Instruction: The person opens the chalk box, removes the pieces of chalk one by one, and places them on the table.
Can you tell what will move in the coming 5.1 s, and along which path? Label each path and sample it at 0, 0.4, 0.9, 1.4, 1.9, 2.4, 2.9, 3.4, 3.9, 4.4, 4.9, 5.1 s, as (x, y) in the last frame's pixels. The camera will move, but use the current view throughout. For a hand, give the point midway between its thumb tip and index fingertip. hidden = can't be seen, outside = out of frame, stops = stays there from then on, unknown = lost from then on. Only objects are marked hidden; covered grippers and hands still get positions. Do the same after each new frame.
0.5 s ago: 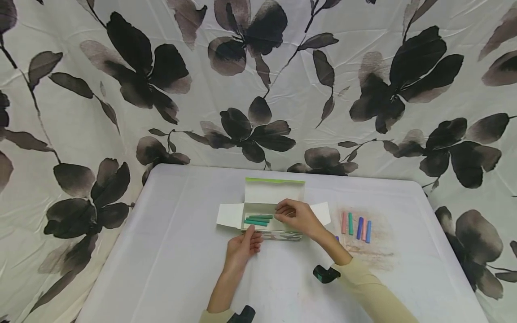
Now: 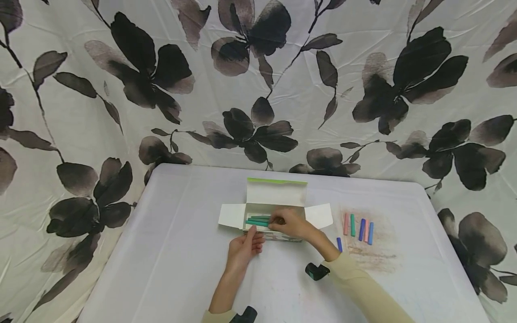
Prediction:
pink chalk stick: hidden hidden hidden (267, 229) (276, 216) (292, 212) (311, 213) (332, 217) (351, 228) (354, 248) (350, 253) (349, 253)
right hand: (262, 224) (261, 228) (264, 230) (261, 228) (265, 213) (281, 206) (302, 206) (324, 211) (343, 222) (346, 239) (340, 245) (340, 243)

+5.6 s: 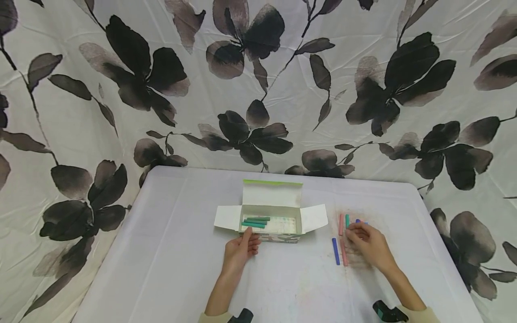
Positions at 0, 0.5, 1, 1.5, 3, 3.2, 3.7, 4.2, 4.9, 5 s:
green chalk stick: (255, 222) (255, 222) (255, 222) (255, 222) (255, 222) (255, 222) (255, 222) (255, 222) (275, 219) (274, 213)
right hand: (338, 228) (330, 213) (310, 203) (284, 206) (257, 223) (252, 224) (248, 226) (248, 225) (265, 217) (267, 217)

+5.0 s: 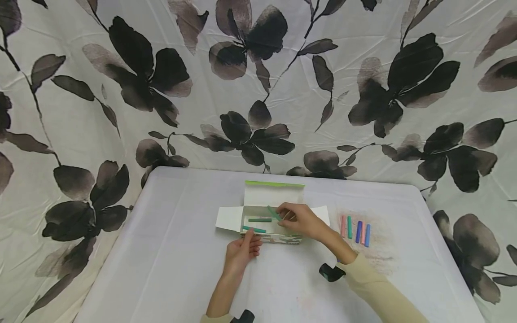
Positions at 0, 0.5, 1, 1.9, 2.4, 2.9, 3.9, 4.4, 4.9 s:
green chalk stick: (275, 214) (292, 209) (312, 208) (349, 227) (355, 243) (353, 252) stops
right hand: (269, 218) (286, 214) (304, 213) (340, 229) (346, 245) (344, 255) (341, 223) (324, 207) (301, 203)

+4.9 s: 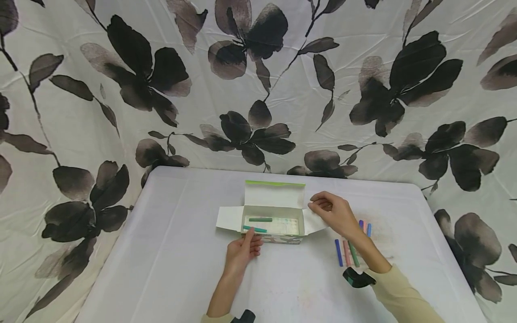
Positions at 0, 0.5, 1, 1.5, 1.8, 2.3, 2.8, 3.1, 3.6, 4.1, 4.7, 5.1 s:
teal chalk stick: (255, 229) (255, 229) (255, 229) (255, 229) (255, 229) (253, 229) (261, 221) (272, 221) (287, 216) (303, 213) (328, 214) (342, 223)
right hand: (302, 203) (278, 207) (260, 216) (249, 224) (246, 226) (245, 227) (255, 223) (262, 219) (277, 214) (294, 211) (320, 212) (334, 220)

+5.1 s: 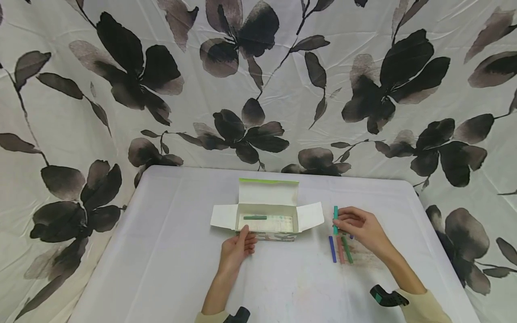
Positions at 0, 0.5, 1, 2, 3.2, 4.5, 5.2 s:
teal chalk stick: (335, 220) (349, 233) (355, 249) stops
right hand: (327, 217) (341, 228) (346, 243) (341, 226) (302, 198) (251, 216) (247, 220)

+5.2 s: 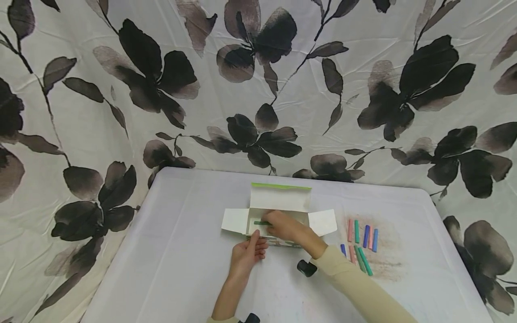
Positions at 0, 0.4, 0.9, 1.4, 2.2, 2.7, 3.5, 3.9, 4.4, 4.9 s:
dark green chalk stick: (264, 223) (263, 222) (261, 222) (267, 223) (291, 215) (307, 213) (340, 216) (356, 227) (370, 244) (378, 261)
right hand: (258, 225) (257, 223) (257, 222) (260, 222) (280, 213) (297, 211) (332, 212) (348, 222) (362, 236) (369, 254)

